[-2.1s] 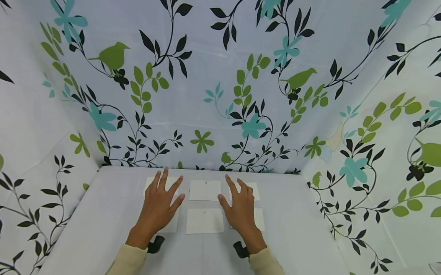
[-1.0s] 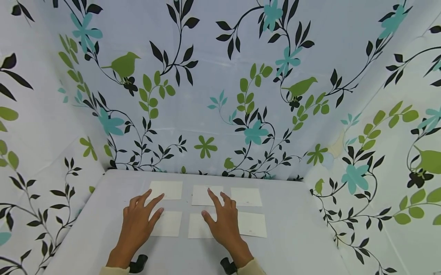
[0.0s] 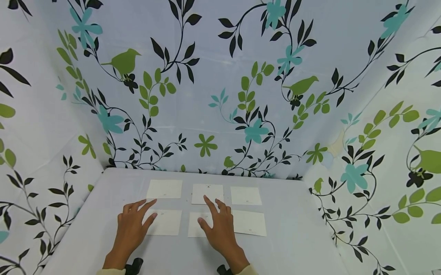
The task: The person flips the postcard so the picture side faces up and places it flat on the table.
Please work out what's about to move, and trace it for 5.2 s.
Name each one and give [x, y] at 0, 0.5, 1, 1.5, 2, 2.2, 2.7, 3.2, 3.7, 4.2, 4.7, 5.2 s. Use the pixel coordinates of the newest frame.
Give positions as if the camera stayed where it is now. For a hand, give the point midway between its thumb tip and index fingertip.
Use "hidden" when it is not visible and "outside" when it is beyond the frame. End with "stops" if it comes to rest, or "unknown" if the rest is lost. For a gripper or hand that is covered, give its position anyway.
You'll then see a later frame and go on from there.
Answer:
left hand: [153, 207] [151, 209] [148, 211] [142, 214] [142, 219] [143, 220] [143, 221] [144, 222] [144, 222] [143, 223] [141, 220] [138, 219]
right hand: [198, 206] [195, 209] [193, 211] [186, 216] [179, 219] [178, 220] [174, 222] [173, 223] [175, 220] stops

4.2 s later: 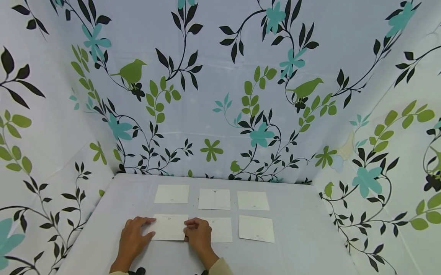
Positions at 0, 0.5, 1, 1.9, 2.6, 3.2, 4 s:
left hand: [151, 227] [149, 224] [146, 223] stops

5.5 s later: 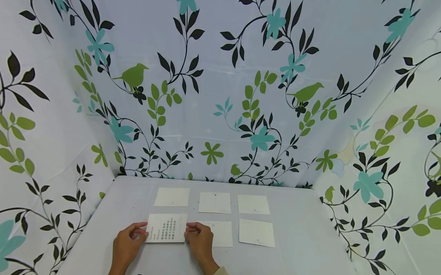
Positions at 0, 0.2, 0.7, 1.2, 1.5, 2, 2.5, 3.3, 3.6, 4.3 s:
left hand: [144, 228] [143, 229] [144, 231] [144, 231] [146, 229] [161, 224] [179, 226] [190, 229] [193, 230] [195, 232]
right hand: [183, 229] [183, 230] [183, 230] [183, 231] [185, 231] [194, 226] [206, 224] [221, 228] [224, 229] [224, 230]

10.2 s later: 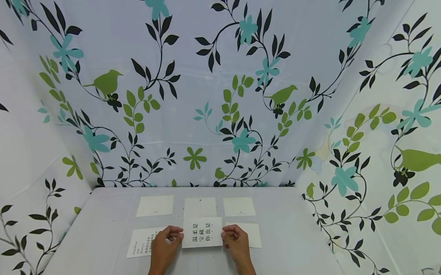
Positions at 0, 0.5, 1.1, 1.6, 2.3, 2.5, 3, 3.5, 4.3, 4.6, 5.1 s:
left hand: [178, 231] [179, 232] [181, 236] [181, 239] [180, 242] [180, 242] [180, 243] [183, 243] [203, 238] [209, 238] [214, 239]
right hand: [220, 230] [219, 231] [216, 234] [216, 238] [216, 241] [216, 241] [216, 242] [217, 241] [229, 237] [233, 236] [239, 233]

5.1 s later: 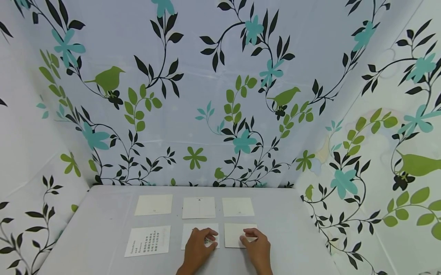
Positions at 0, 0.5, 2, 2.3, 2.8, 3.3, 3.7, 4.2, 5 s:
left hand: [214, 239] [219, 239] [224, 237] [223, 237] [223, 237] [223, 235] [223, 234] stops
right hand: [239, 233] [246, 232] [252, 234] [254, 231] stops

